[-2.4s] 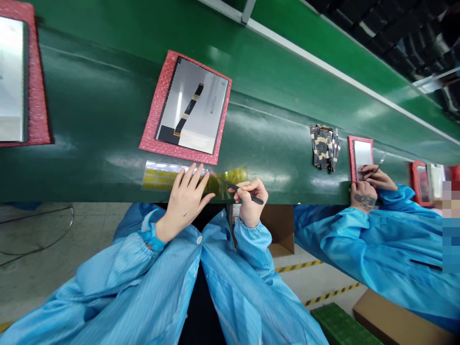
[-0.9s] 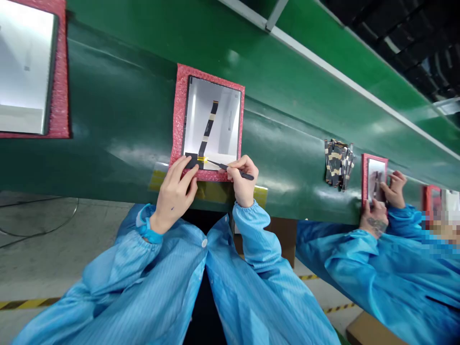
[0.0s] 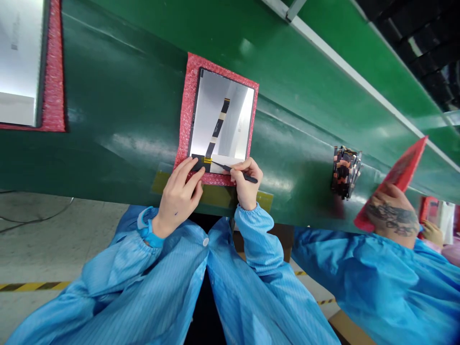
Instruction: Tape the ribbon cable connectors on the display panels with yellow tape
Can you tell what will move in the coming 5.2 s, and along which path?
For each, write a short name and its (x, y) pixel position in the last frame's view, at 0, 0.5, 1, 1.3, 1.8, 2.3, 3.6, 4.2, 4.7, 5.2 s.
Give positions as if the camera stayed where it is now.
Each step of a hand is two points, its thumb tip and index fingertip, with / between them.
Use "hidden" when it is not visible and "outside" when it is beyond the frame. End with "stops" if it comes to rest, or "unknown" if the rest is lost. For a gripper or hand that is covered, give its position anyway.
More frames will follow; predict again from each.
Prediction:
black tweezers: (235, 172) (236, 172) (236, 172) (236, 172) (271, 200) (273, 201) (275, 201) (294, 223) (299, 240) (270, 220)
display panel on pink bubble wrap: (219, 121) (219, 121) (219, 121) (219, 121) (219, 121) (219, 121) outside (18, 53) stops
display panel on pink bubble wrap: (397, 177) (397, 177) (397, 177) (397, 177) (397, 177) (397, 177) (397, 177) (325, 183) (316, 165) (224, 135)
small yellow tape piece: (208, 161) (209, 161) (209, 161) (209, 161) (208, 161) (208, 161) outside hidden hidden hidden
left hand: (196, 183)/(208, 169) (196, 183)/(207, 170) (204, 187)/(211, 164) (209, 185)/(215, 159) (204, 179)/(205, 155) (208, 183)/(210, 162) outside (282, 171)/(278, 172) (298, 158)/(301, 154) (195, 124)/(195, 115)
right hand: (231, 169)/(237, 173) (231, 169)/(236, 172) (232, 169)/(236, 172) (234, 168)/(238, 172) (267, 195)/(274, 201) (271, 197)/(276, 203) (273, 195)/(277, 202) (293, 218)/(295, 225) (298, 237)/(301, 244) (266, 217)/(268, 218)

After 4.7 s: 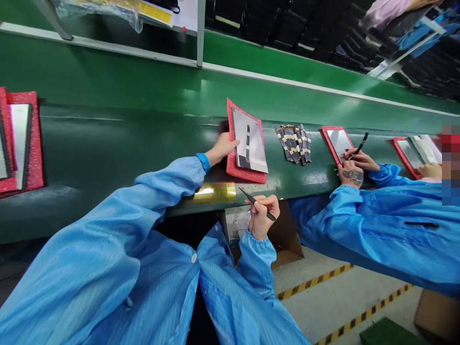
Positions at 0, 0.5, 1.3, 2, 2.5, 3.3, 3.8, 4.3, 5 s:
black tweezers: (257, 204) (231, 198) (223, 191) (232, 191) (193, 171) (189, 170) (189, 170) (188, 169) (225, 180)
display panel on pink bubble wrap: (247, 142) (161, 144) (156, 142) (160, 142) (168, 142) stops
small yellow tape piece: hidden hidden hidden (207, 182) (167, 170) stops
left hand: (237, 143)/(240, 140) (139, 145)/(140, 140) (204, 209)/(212, 195) (155, 183)/(152, 164) (157, 191)/(159, 176) (156, 190)/(160, 175) (156, 190)/(160, 174) (168, 186)/(168, 166) (172, 189)/(164, 169)
right hand: (255, 202)/(260, 207) (227, 197)/(228, 197) (219, 190)/(220, 195) (229, 190)/(236, 193) (190, 170)/(197, 171) (187, 170)/(191, 170) (185, 169)/(191, 170) (187, 168)/(191, 170) (223, 177)/(228, 181)

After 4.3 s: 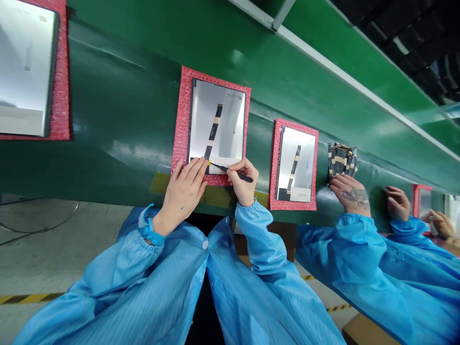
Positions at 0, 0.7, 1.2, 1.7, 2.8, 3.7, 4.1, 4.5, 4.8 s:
black tweezers: (231, 172) (265, 194) (269, 195) (270, 194) (300, 218) (267, 213) (266, 213) (269, 210) (284, 219)
display panel on pink bubble wrap: (214, 127) (214, 127) (217, 132) (85, 90) (21, 68) stops
display panel on pink bubble wrap: (295, 165) (295, 165) (295, 165) (295, 165) (291, 164) (202, 125) stops
small yellow tape piece: (208, 163) (205, 164) (207, 162) (71, 130) hidden hidden hidden hidden hidden
left hand: (204, 182)/(210, 160) (207, 186)/(204, 162) (181, 139)/(182, 143) (48, 82)/(45, 98) (286, 152)/(282, 150) (216, 183)/(226, 173) (233, 216)/(245, 207) (234, 216)/(245, 208) (221, 197)/(232, 186)
right hand: (230, 170)/(235, 173) (263, 190)/(268, 197) (267, 190)/(272, 196) (269, 189)/(273, 196) (302, 214)/(300, 218) (264, 210)/(264, 212) (262, 210)/(262, 214) (267, 208)/(269, 211) (285, 218)/(290, 223)

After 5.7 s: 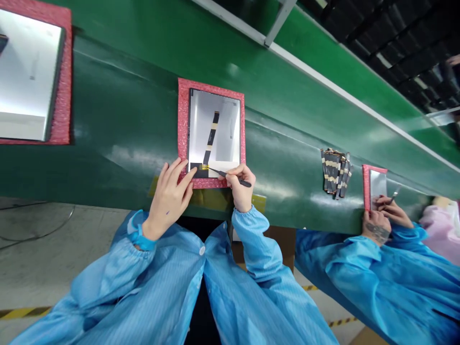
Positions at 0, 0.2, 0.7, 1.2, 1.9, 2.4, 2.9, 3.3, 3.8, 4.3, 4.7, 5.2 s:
black tweezers: (230, 177) (230, 177) (231, 175) (230, 175) (256, 179) (262, 193) (249, 201) (251, 212) (280, 218) (295, 243) (295, 246) (275, 221)
display panel on pink bubble wrap: (212, 133) (213, 133) (213, 133) (213, 133) (213, 133) (213, 133) (215, 138) (180, 125) outside (43, 79) stops
display panel on pink bubble wrap: (376, 189) (376, 189) (376, 189) (376, 189) (376, 189) (376, 189) (376, 189) (376, 189) (376, 189) (282, 162) (284, 151) (205, 129)
small yellow tape piece: (205, 168) (205, 167) (206, 167) (205, 167) (204, 168) (203, 168) (207, 167) (167, 154) hidden hidden hidden hidden
left hand: (189, 185)/(198, 169) (189, 185)/(198, 169) (189, 185)/(198, 168) (189, 185)/(198, 168) (202, 181)/(212, 164) (193, 186)/(201, 163) (184, 149)/(184, 152) (144, 123)/(141, 120) (5, 36)/(5, 34) (280, 167)/(272, 170) (287, 156)/(284, 152) (188, 120)/(186, 110)
right hand: (227, 174)/(231, 177) (226, 174)/(229, 177) (228, 173)/(231, 176) (227, 173)/(232, 176) (252, 176)/(255, 180) (262, 190)/(265, 195) (245, 200)/(250, 205) (246, 207)/(250, 213) (276, 210)/(278, 215) (292, 238)/(294, 245) (292, 241)/(295, 248) (270, 219)/(273, 221)

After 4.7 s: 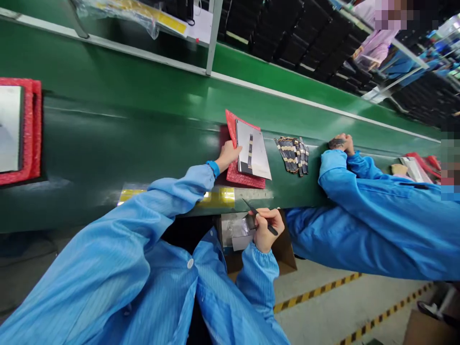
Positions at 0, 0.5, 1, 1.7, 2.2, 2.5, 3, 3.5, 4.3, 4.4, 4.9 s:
black tweezers: (260, 218) (242, 203) (237, 200) (242, 197) (242, 196) (249, 197) (232, 191) (191, 176) (191, 176) (192, 176) (216, 174)
display panel on pink bubble wrap: (248, 149) (165, 142) (162, 142) (162, 142) (162, 142) (162, 142) (168, 144) (173, 145) stops
small yellow tape piece: hidden hidden hidden hidden hidden (226, 187) (206, 179) (167, 170) stops
left hand: (241, 148)/(240, 147) (144, 136)/(143, 130) (215, 210)/(223, 200) (215, 210)/(222, 199) (215, 210)/(222, 199) (216, 209)/(223, 200) (161, 188)/(151, 169) (164, 192)/(164, 176) (165, 193)/(166, 172) (169, 192)/(170, 170) (170, 186)/(177, 170)
right hand: (257, 214)/(261, 219) (238, 202)/(240, 203) (233, 200)/(235, 202) (238, 195)/(241, 197) (239, 194)/(243, 196) (247, 194)/(254, 197) (230, 189)/(238, 192) (189, 175)/(195, 177) (189, 174)/(194, 177) (189, 174)/(194, 177) (211, 171)/(218, 176)

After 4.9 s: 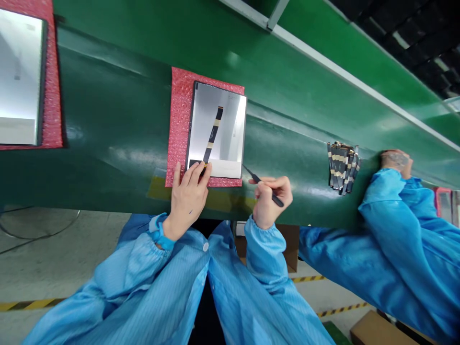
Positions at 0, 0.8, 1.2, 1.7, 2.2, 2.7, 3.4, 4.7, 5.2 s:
black tweezers: (264, 187) (279, 201) (280, 201) (278, 200) (282, 200) (282, 200) (285, 213) (244, 203) (259, 216)
display panel on pink bubble wrap: (209, 128) (209, 128) (209, 128) (209, 133) (209, 131) (0, 71) stops
sheet of yellow tape strips: (211, 199) (211, 199) (211, 199) (211, 199) (211, 199) (211, 199) (160, 197) (152, 209) (152, 209)
small yellow tape piece: (206, 166) (206, 166) (206, 166) (203, 165) (197, 159) outside hidden hidden hidden
left hand: (203, 183)/(212, 165) (194, 178)/(200, 170) (202, 154)/(178, 139) (185, 152)/(166, 135) (189, 136)/(179, 133) unknown
right hand: (258, 182)/(266, 190) (278, 196)/(283, 204) (280, 193)/(283, 207) (280, 193)/(282, 204) (280, 196)/(285, 203) (280, 196)/(284, 203) (284, 210)/(288, 213) (239, 200)/(242, 204) (256, 211)/(265, 215)

